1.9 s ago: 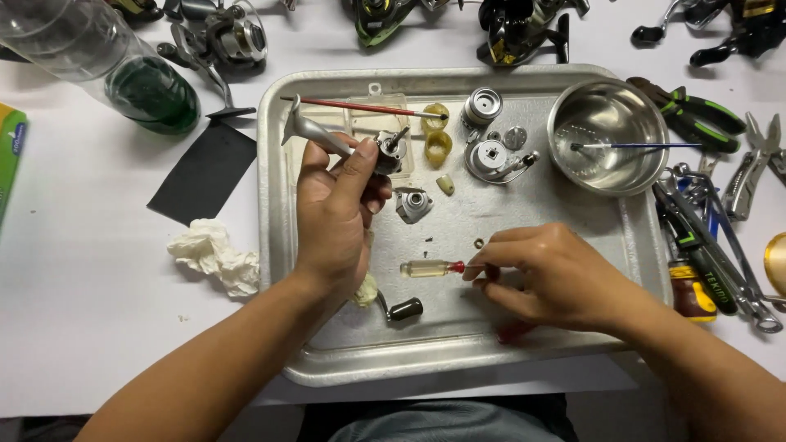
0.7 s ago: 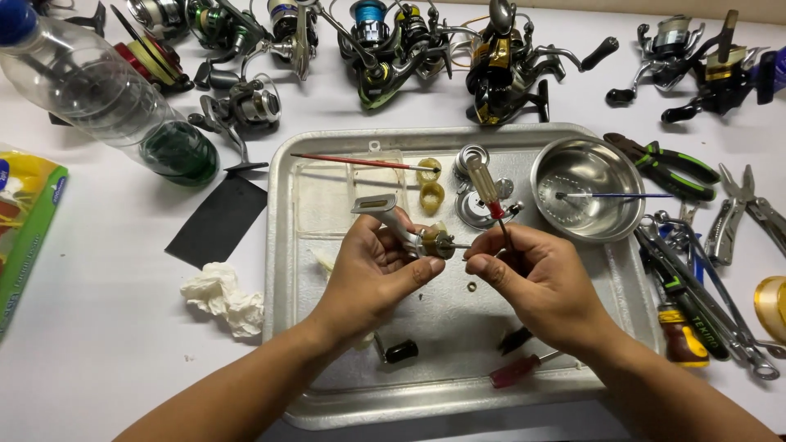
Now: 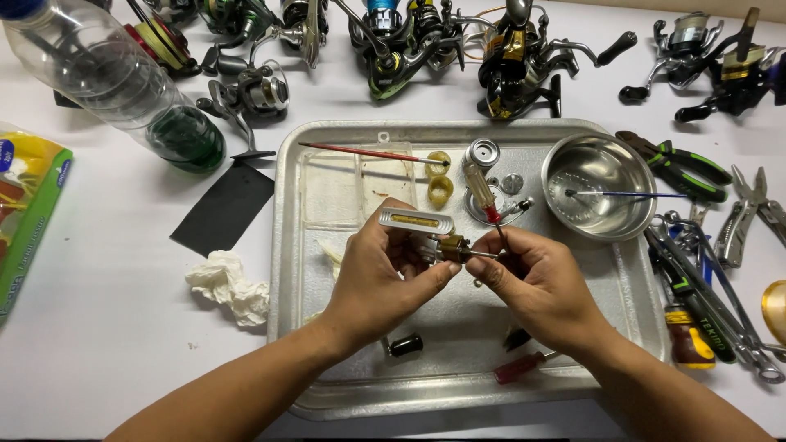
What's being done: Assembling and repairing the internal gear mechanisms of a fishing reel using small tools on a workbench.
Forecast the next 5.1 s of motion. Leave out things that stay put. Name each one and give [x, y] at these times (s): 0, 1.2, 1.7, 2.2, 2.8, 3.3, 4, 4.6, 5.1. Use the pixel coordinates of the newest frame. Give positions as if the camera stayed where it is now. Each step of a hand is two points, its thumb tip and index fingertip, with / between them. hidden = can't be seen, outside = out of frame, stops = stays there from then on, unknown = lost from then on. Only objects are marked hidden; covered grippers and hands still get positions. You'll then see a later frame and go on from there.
silver fishing reel body: [430, 246] [428, 249] [378, 208] [392, 217] [420, 236] [425, 244] [426, 248] [433, 252] [436, 251]
long screwdriver with clear handle and red collar: [501, 232] [503, 228] [473, 240] [449, 249] [502, 217] [491, 223] [496, 221] stops
left hand: [458, 267]/[432, 237] [464, 280]/[428, 241] [415, 219]/[372, 208] [429, 236]/[384, 211] [453, 262]/[414, 229] [461, 271]/[428, 240] [459, 265]/[422, 240] [465, 276]/[424, 242] [477, 280]/[442, 249]
right hand: [470, 262]/[466, 263] [475, 262]/[473, 266] [460, 279]/[466, 277] [445, 284]/[453, 281] [482, 259]/[479, 264] [466, 256]/[464, 262] [465, 255]/[463, 255] [466, 264]/[481, 252] [472, 268]/[481, 256]

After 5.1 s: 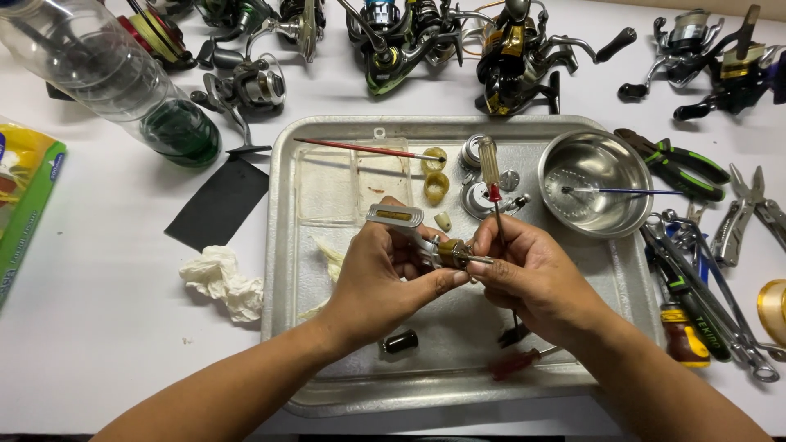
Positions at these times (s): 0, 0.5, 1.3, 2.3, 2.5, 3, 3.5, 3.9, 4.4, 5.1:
long screwdriver with clear handle and red collar: [497, 215] [575, 184] [657, 218] [647, 214] [647, 213] [640, 209] [643, 212] [642, 210] [641, 212] [641, 242]
left hand: [472, 277]/[437, 246] [459, 272]/[418, 234] [461, 273]/[424, 237] [461, 276]/[425, 240] [461, 276]/[427, 241] [462, 278]/[428, 241] [462, 279]/[426, 239] [462, 279]/[425, 241] [461, 277]/[422, 241] [460, 276]/[429, 232]
right hand: [468, 265]/[477, 254] [562, 213]/[532, 208] [599, 236]/[598, 218] [593, 231]/[589, 220] [591, 231]/[591, 219] [591, 227]/[584, 215] [591, 232]/[587, 217] [589, 230]/[585, 215] [589, 230]/[582, 215] [562, 260]/[574, 246]

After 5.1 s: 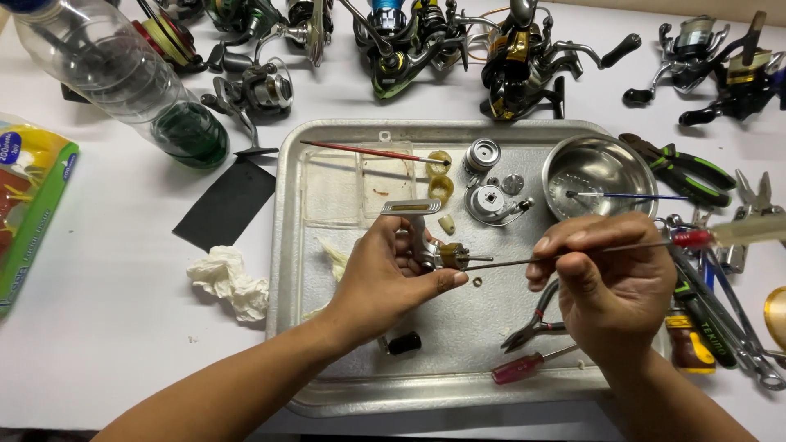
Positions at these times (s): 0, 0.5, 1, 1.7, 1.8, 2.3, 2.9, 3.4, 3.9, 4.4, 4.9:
silver fishing reel body: [426, 253] [425, 250] [428, 247] [426, 243] [422, 236] [446, 259] [443, 261] [440, 261] stops
long screwdriver with clear handle and red collar: [645, 246] [645, 252] [653, 235] [649, 228] [652, 229] [752, 293] [700, 320] [689, 317] [684, 318] [673, 324] [666, 274]
left hand: [464, 278]/[433, 235] [464, 275]/[429, 235] [465, 279]/[423, 244] [464, 271]/[430, 232] [458, 261]/[425, 226] [471, 292]/[476, 261] [472, 294]/[474, 262] [473, 292]/[474, 263] [471, 290]/[472, 261] stops
right hand: [566, 264]/[578, 249] [553, 267]/[572, 252] [559, 250]/[577, 252] [550, 250]/[558, 239] [553, 244]/[562, 235] [600, 283]/[633, 275] [569, 292]/[595, 290] [559, 293]/[581, 291] [557, 294]/[580, 290] [561, 301]/[560, 298] [560, 284]/[569, 265]

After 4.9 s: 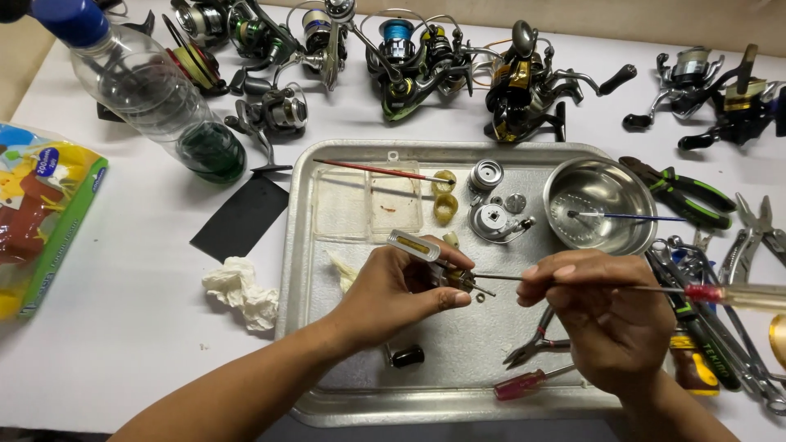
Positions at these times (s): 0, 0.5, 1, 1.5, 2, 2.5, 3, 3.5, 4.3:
silver fishing reel body: [442, 270] [443, 269] [438, 267] [439, 269] [438, 270] [441, 273] [441, 272] [436, 260] [421, 249]
long screwdriver with clear handle and red collar: [657, 290] [656, 288] [659, 300] [651, 301] [643, 321] [646, 301] [638, 297] [689, 281] [588, 274]
left hand: [470, 300]/[474, 271] [471, 301]/[474, 272] [470, 298]/[471, 269] [471, 301]/[472, 271] [469, 299]/[471, 272] [471, 303]/[474, 277] [466, 295]/[469, 272] [462, 280]/[463, 255] [444, 244]/[447, 231]
right hand: [558, 298]/[565, 280] [552, 292]/[575, 281] [553, 294]/[573, 289] [548, 293]/[566, 289] [537, 311]/[561, 302] [534, 302]/[554, 288] [532, 292]/[560, 300] [634, 255]/[616, 256] [566, 271]/[559, 247]

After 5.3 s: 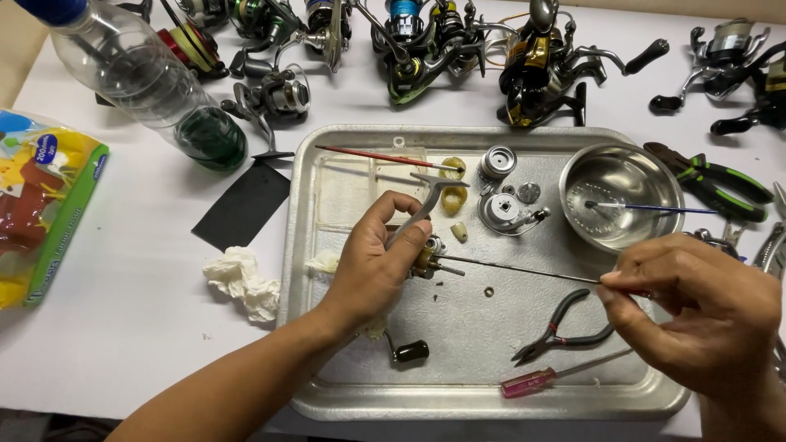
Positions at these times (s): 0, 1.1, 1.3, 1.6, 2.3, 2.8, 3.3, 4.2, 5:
silver fishing reel body: [416, 243] [412, 243] [410, 242] [409, 242] [406, 240] stops
long screwdriver with clear handle and red collar: [632, 291] [629, 288] [629, 290] [618, 275] [604, 273] [617, 273] [614, 273] [606, 283] [612, 277]
left hand: [427, 225]/[425, 225] [425, 224]/[421, 226] [421, 223]/[416, 223] [420, 221]/[414, 226] [415, 220]/[409, 224] [416, 218]/[410, 223] [417, 218]/[411, 223] [407, 213]/[405, 217] [408, 211]/[404, 218]
right hand: [593, 283]/[617, 283] [597, 282]/[622, 280] [585, 291]/[608, 302] [584, 285]/[614, 278] [584, 283]/[584, 265] [593, 262]/[599, 259] [589, 260]/[594, 261] [579, 287]/[597, 286] [578, 269]/[588, 268]

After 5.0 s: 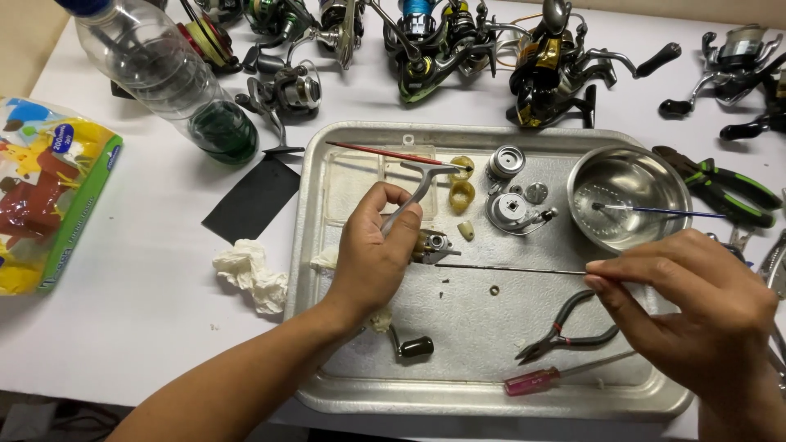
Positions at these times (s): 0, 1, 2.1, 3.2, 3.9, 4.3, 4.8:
silver fishing reel body: [414, 231] [415, 234] [411, 235] [408, 235] [405, 239] [405, 238] [424, 252]
long screwdriver with clear handle and red collar: [620, 276] [617, 278] [600, 286] [590, 284] [576, 305] [563, 309] [622, 314]
left hand: [418, 208]/[413, 214] [419, 211]/[416, 218] [414, 211]/[411, 218] [416, 212]/[411, 219] [419, 216]/[414, 226] [417, 219]/[412, 229] [430, 226]/[429, 238]
right hand: [586, 268]/[596, 267] [585, 268]/[596, 268] [581, 282]/[579, 276] [564, 278]/[573, 271] [557, 304]/[551, 293] [555, 318]/[533, 298] [602, 309]/[585, 290]

